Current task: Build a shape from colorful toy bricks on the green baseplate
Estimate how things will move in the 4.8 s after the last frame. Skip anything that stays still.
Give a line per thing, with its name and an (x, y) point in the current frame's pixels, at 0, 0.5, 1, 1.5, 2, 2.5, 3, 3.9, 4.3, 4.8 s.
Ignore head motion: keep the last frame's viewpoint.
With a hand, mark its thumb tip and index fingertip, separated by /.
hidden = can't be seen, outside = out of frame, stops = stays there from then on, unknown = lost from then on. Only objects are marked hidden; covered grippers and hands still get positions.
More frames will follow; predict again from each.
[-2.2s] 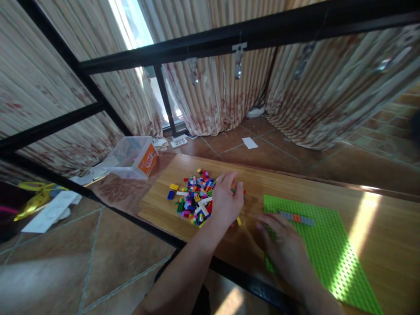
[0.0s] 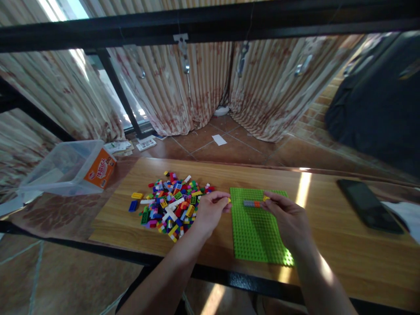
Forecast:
small yellow brick: (266, 199) (262, 203) (256, 203) (254, 204) (253, 204) (251, 205) (250, 205) (271, 204) (253, 207) hidden
left hand: (228, 200)/(231, 197) (231, 205)/(237, 204) (233, 201)/(238, 200) (241, 203)/(240, 210) (236, 207)/(237, 211) (234, 203)/(236, 208) (234, 206)/(236, 209) (231, 206)/(238, 204) (230, 206)/(235, 205) (214, 206)/(217, 210)
right hand: (265, 199)/(264, 193) (266, 204)/(259, 201) (260, 204)/(251, 199) (257, 205)/(249, 202) (256, 205)/(247, 202) (255, 206)/(245, 202) (254, 206)/(244, 202) (276, 206)/(269, 202) (258, 209)/(251, 206) (222, 217)/(219, 219)

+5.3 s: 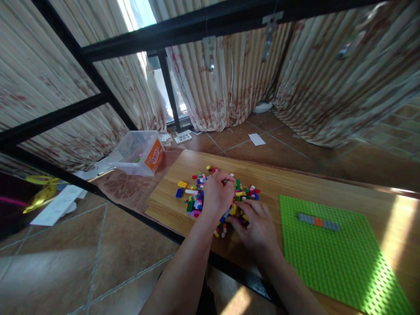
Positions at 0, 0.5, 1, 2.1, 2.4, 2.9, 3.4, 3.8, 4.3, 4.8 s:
yellow rectangular brick: (233, 210) (250, 203) (269, 205) (329, 223) (308, 225) (300, 228) (301, 224) stops
left hand: (228, 182)/(236, 183) (246, 185)/(248, 189) (274, 201)/(272, 206) (251, 201)/(253, 197) (280, 212)/(283, 206) (296, 229)/(297, 210) (297, 228)/(298, 209) (298, 230)/(301, 209) (297, 234)/(303, 211) (308, 239)/(310, 217)
right hand: (233, 216)/(235, 204) (249, 210)/(250, 199) (265, 213)/(266, 199) (327, 227)/(324, 218) (313, 230)/(307, 221) (303, 234)/(303, 227) (310, 231)/(301, 222) (310, 229)/(298, 222) (307, 227)/(298, 223) (341, 220)/(328, 214)

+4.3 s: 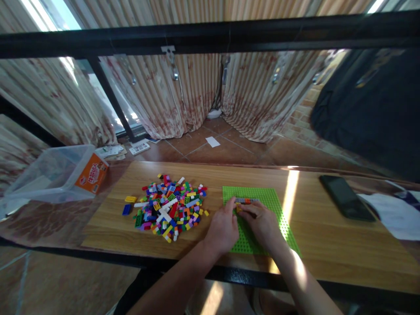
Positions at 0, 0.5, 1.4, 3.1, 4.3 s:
blue rectangular brick: (127, 209) (127, 209) (127, 209) hidden (243, 220)
left hand: (235, 217)/(237, 198) (241, 219)/(241, 201) (241, 224)/(240, 206) (123, 208)/(127, 203) (229, 219)/(234, 212)
right hand: (241, 210)/(236, 208) (258, 198)/(253, 196) (244, 206)/(237, 206) (242, 204)/(242, 201) (244, 226)/(241, 216)

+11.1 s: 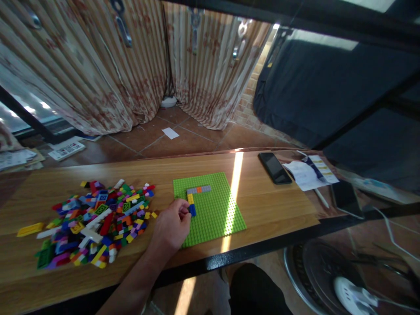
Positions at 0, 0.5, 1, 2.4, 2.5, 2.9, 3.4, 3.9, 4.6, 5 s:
yellow rectangular brick: (30, 230) (30, 230) (30, 230) (30, 230) (30, 230) (33, 236) (75, 202) (169, 211) (212, 196) (209, 197)
left hand: (187, 214)/(189, 210) (190, 212)/(190, 209) (198, 225)/(199, 208) (62, 192)/(70, 187) (43, 194)/(53, 187) (10, 251)/(27, 230) (75, 211)/(85, 212) (165, 212)/(166, 223) (183, 209)/(184, 201) (198, 220)/(190, 191)

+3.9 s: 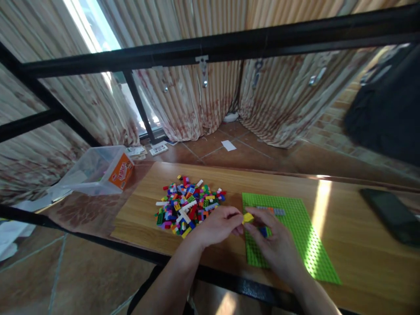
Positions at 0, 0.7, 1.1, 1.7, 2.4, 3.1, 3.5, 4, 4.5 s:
yellow rectangular brick: (248, 218) (289, 220) (284, 219) (291, 216) (284, 221) stops
left hand: (247, 217)/(245, 227) (258, 220)/(257, 214) (270, 239)/(263, 205) (265, 235)/(259, 204) (265, 237)/(260, 205) (267, 238)/(261, 207) (265, 237)/(260, 207) (266, 238)/(261, 208) (278, 246)/(279, 219)
right hand: (248, 224)/(244, 211) (292, 221)/(288, 218) (287, 221)/(283, 216) (291, 217)/(291, 217) (279, 222)/(284, 217) (285, 218)/(285, 213) (284, 216)/(284, 215) (284, 217)/(286, 223) (289, 224)/(288, 222)

